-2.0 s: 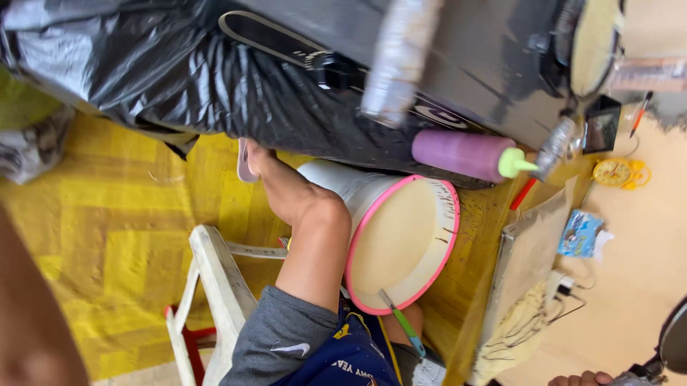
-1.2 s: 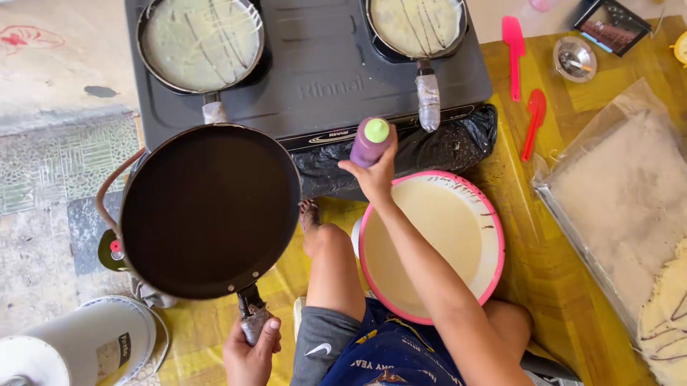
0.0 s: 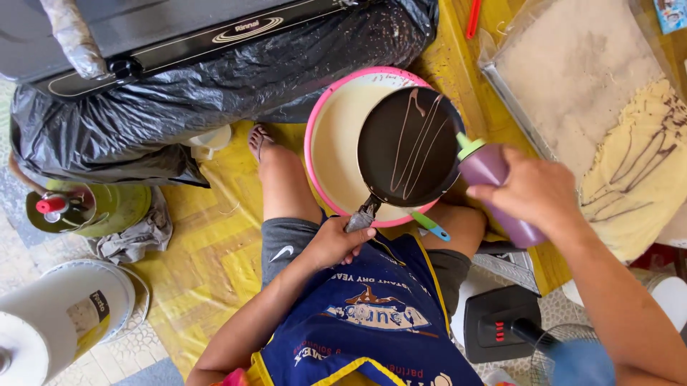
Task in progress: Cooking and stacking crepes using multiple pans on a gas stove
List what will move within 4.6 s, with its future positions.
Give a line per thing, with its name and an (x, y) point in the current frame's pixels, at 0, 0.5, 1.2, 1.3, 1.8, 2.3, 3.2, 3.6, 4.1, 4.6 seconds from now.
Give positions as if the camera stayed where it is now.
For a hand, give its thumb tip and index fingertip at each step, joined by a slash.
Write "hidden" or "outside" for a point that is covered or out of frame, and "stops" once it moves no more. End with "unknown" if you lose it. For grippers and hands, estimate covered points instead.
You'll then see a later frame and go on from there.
black crepe pan with wrapped handle: (410, 147) (25, 156) (368, 127) (364, 128) (369, 125) (365, 114) (416, 161) (431, 162) (388, 141) (385, 150)
purple squeeze bottle with green cap: (498, 191) (291, 43) (285, 42) stops
ladle with green handle: (425, 222) (424, 203) (423, 175) (438, 168) (441, 172) (461, 141) (453, 170) (479, 180) (455, 191) (416, 205)
left hand: (371, 232)/(361, 242) (192, 258)/(187, 257) (325, 199)/(300, 208) (321, 196)/(296, 203) (328, 182)/(314, 197) (330, 173)/(328, 197) (375, 202)/(361, 216) (372, 229)/(361, 235) (332, 202)/(310, 199) (324, 191)/(307, 193)
right hand: (469, 199)/(496, 170) (277, 72)/(306, 24) (445, 189)/(446, 187) (458, 185)/(460, 182) (486, 218)/(485, 193) (492, 196)/(499, 172) (479, 222)/(486, 197) (498, 238)/(512, 214) (472, 238)/(479, 221) (435, 233)/(425, 216)

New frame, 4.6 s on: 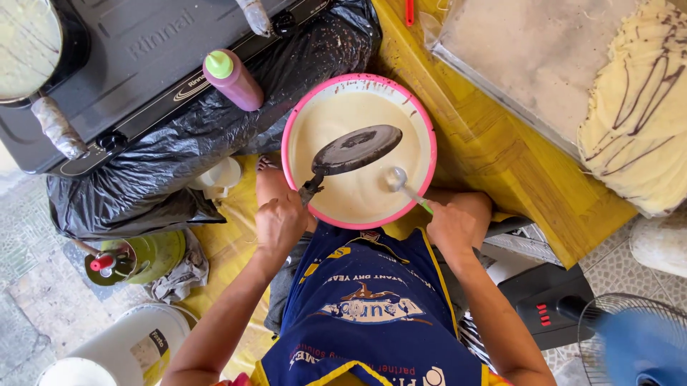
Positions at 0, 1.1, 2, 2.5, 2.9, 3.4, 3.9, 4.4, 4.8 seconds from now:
black crepe pan with wrapped handle: (357, 149) (307, 40) (247, 11) stops
black crepe pan with wrapped handle: (254, 15) outside outside outside outside (150, 168) (303, 166) (361, 170) (260, 147)
purple squeeze bottle with green cap: (233, 80) (233, 80) (233, 80) (233, 80) (233, 80) (257, 83) (373, 200) (427, 190) (346, 97)
ladle with green handle: (412, 194) (432, 209) stops
left hand: (309, 201)/(292, 207) (310, 135)/(313, 149) (322, 119)/(355, 149) (384, 178)/(389, 184) (434, 198)/(422, 157) (224, 275)/(223, 272) (298, 255)/(297, 261) (339, 251)/(336, 254) (269, 252)/(267, 259)
right hand: (438, 219)/(428, 203) outside (609, 208)/(611, 198) (644, 199)/outside (441, 162)/(410, 162) (243, 116)/(268, 59) (347, 222)/(359, 170) (397, 211)/(426, 176) (324, 115)/(344, 70)

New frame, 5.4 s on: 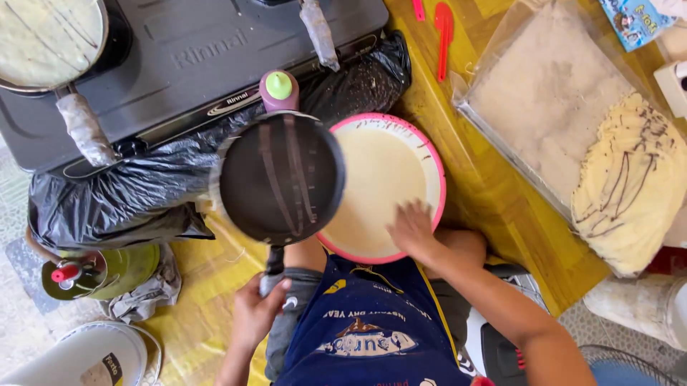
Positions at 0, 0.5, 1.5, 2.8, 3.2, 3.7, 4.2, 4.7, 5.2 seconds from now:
black crepe pan with wrapped handle: (280, 178) (356, 189) (370, 164) (438, 205) (457, 209) (464, 205) (468, 208) (440, 210) (418, 185)
ladle with green handle: (444, 230) (441, 213) (458, 185) (492, 213) (512, 210) (496, 207) (510, 197) (505, 204) (435, 247)
left hand: (285, 285)/(282, 289) (329, 259)/(315, 269) (342, 217)/(337, 234) (383, 271)/(370, 274) (403, 282)/(397, 287) (402, 284)/(396, 286) (398, 286)/(389, 287) (373, 268)/(360, 274) (341, 247)/(323, 246)
right hand: (390, 218)/(392, 212) (468, 225)/(467, 220) (501, 235)/(501, 212) (516, 269)/(527, 247) (544, 270)/(548, 247) (542, 273)/(542, 250) (553, 267)/(562, 245) (527, 259)/(541, 241) (456, 275)/(447, 261)

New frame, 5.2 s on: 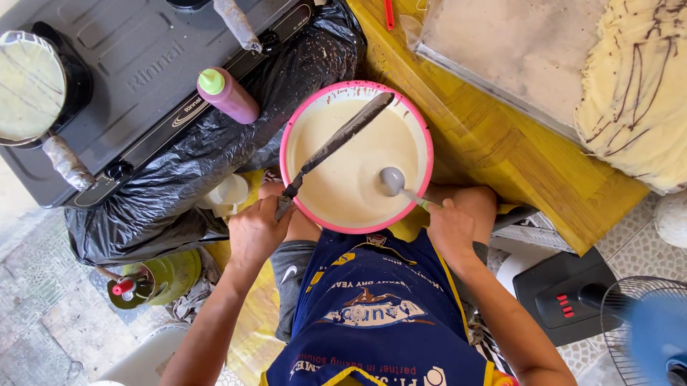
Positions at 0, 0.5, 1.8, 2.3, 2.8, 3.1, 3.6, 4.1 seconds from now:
black crepe pan with wrapped handle: (348, 132) (334, 129) outside hidden hidden hidden (18, 85) (18, 85)
black crepe pan with wrapped handle: (26, 89) (26, 89) (318, 34) (674, 106) outside (419, 9) (112, 191) (292, 156)
purple squeeze bottle with green cap: (229, 95) (229, 95) (229, 95) (229, 95) (229, 95) (229, 95) (229, 95) (372, 182)
ladle with green handle: (412, 196) (412, 207) (420, 210) stops
left hand: (294, 210)/(273, 212) (296, 200)/(285, 204) (47, 138)/(79, 143) unknown
right hand: (437, 221)/(428, 208) (418, 231)/(411, 207) (398, 159)/(367, 144) (578, 213)/(588, 203) (646, 179)/outside (455, 160)/(441, 159) (249, 122)/(273, 70) (345, 204)/(348, 155)

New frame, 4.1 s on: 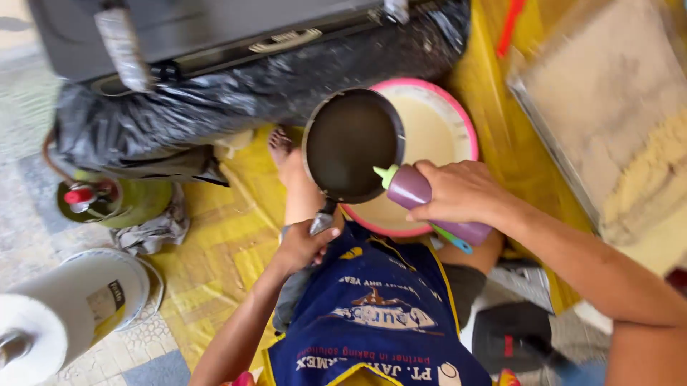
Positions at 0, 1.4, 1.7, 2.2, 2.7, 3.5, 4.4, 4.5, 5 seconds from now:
black crepe pan with wrapped handle: (353, 146) (204, 83) (351, 87) (516, 252) outside (341, 163) (370, 161) (376, 157) (398, 151)
purple squeeze bottle with green cap: (435, 204) (293, 54) stops
ladle with green handle: (451, 238) (451, 238) (451, 238) (451, 238) (451, 238) (451, 238) (452, 202) (465, 205) (446, 192)
small red spatula: (510, 26) (510, 26) (497, 10) (529, 307) outside (471, 44) stops
left hand: (334, 234)/(324, 243) (273, 234)/(273, 231) (338, 210)/(332, 219) (448, 265)/(428, 273) outside (323, 267)/(314, 266) (327, 217)/(299, 216) (327, 211)/(299, 208) (354, 197)/(340, 209)
right hand: (411, 217)/(420, 169) (481, 41)/(486, 20) (494, 30)/(501, 12) (535, 326)/(541, 321) outside (494, 66)/(486, 67) (477, 218)/(479, 215) (497, 231)/(501, 221) (491, 250)/(493, 225)

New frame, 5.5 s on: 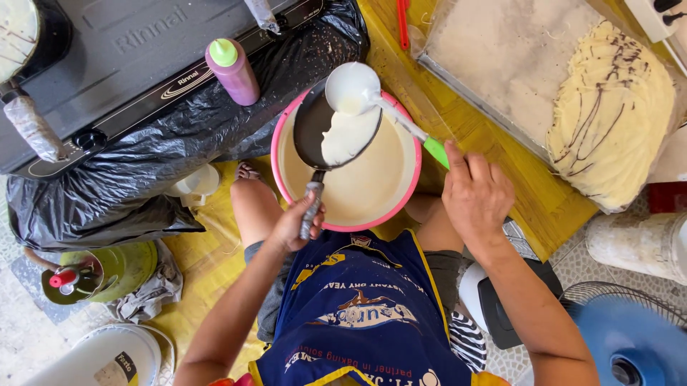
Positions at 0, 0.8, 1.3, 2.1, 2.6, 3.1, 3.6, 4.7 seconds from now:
black crepe pan with wrapped handle: (261, 14) (261, 14) (261, 14) (261, 14) (261, 14) outside (484, 18) (630, 107)
black crepe pan with wrapped handle: (336, 123) (394, 151) (400, 154) (347, 151) (331, 127) (302, 10) outside outside
ladle with green handle: (401, 120) (420, 154) (439, 147) (392, 195) (399, 200) stops
left hand: (313, 190)/(323, 208) (360, 206)/(347, 218) (352, 221)/(342, 230) (294, 198)/(278, 197) (294, 191)/(280, 193) (294, 100)/(298, 118) outside (379, 164)/(389, 182)
right hand: (461, 163)/(447, 144) (464, 203)/(467, 173) (478, 203)/(482, 178) (416, 211)/(408, 200) (411, 129)/(409, 118) outside (504, 141)/(479, 124) (578, 200)/(623, 175)

